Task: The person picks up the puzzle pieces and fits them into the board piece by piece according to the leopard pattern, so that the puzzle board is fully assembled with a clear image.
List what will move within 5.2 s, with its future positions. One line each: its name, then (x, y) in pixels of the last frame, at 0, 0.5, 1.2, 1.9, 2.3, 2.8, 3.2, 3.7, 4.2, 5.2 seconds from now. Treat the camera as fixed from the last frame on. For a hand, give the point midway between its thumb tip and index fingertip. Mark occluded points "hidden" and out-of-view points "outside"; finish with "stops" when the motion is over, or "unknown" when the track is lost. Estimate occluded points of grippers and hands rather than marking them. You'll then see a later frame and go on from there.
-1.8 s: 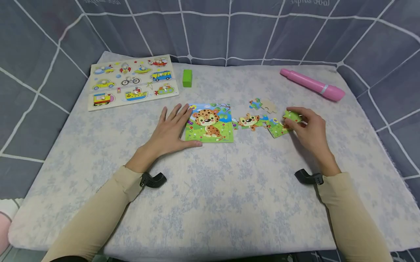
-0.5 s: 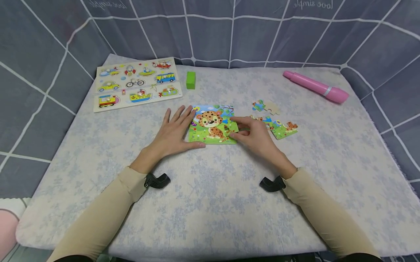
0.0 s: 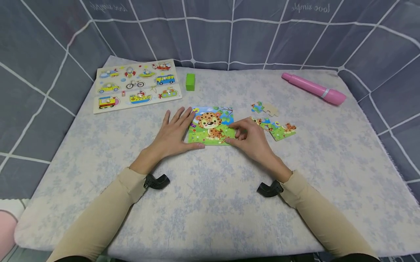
leopard body puzzle piece: (289, 129) (289, 129) (289, 129) (291, 129) (291, 129) (291, 129) (293, 126) (269, 127) (233, 127) (215, 134)
right hand: (226, 134) (226, 135) (228, 133) (263, 122) (283, 126) (281, 130) (282, 123) (265, 121) (227, 122) (210, 128)

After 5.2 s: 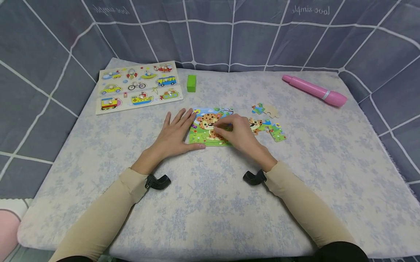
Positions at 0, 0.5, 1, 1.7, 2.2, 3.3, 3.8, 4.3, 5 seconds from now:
green grass corner puzzle piece: (278, 135) (278, 135) (278, 135) (278, 135) hidden (280, 138) (260, 137) (228, 131) (199, 136)
right hand: (211, 129) (217, 142) (216, 148) (219, 144) (257, 121) (277, 129) (258, 126) (226, 122) (196, 126)

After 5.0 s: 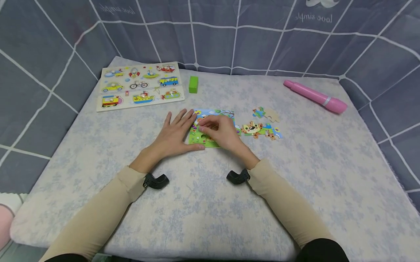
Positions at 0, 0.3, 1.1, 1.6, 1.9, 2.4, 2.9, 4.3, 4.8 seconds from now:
right hand: (197, 126) (196, 129) (194, 134) (195, 135) (196, 133) (197, 132) (196, 135) (248, 128) (251, 130)

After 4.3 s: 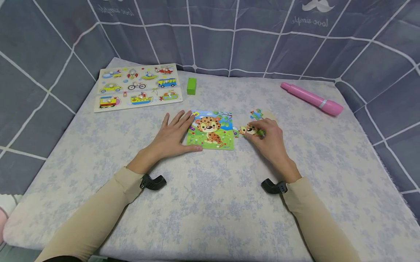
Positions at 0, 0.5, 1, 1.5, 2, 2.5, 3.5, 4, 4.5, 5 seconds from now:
blue and green puzzle piece: (261, 132) (264, 133) (264, 133) (265, 133) (268, 135) (269, 136) (225, 125) stops
right hand: (245, 129) (248, 131) (249, 130) (250, 131) (257, 136) (256, 134) (212, 123) (221, 132) (221, 142) (220, 144)

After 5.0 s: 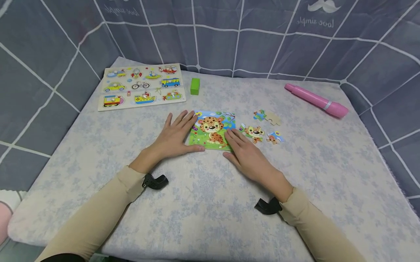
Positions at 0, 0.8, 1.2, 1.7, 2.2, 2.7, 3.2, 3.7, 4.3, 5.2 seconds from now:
right hand: (222, 144) (231, 139) (251, 130) (251, 133) (251, 135) (251, 135) (250, 134) (251, 133) (250, 130) (250, 128)

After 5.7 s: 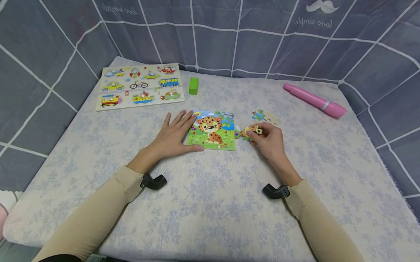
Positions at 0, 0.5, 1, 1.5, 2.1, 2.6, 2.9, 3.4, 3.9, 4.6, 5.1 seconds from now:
leopard face puzzle piece: (255, 131) (257, 129) (249, 129) (220, 125) (213, 128) stops
right hand: (247, 131) (250, 128) (248, 125) (221, 120) (211, 124) (209, 141) (206, 138) (205, 143) (213, 149) (217, 150) (238, 132)

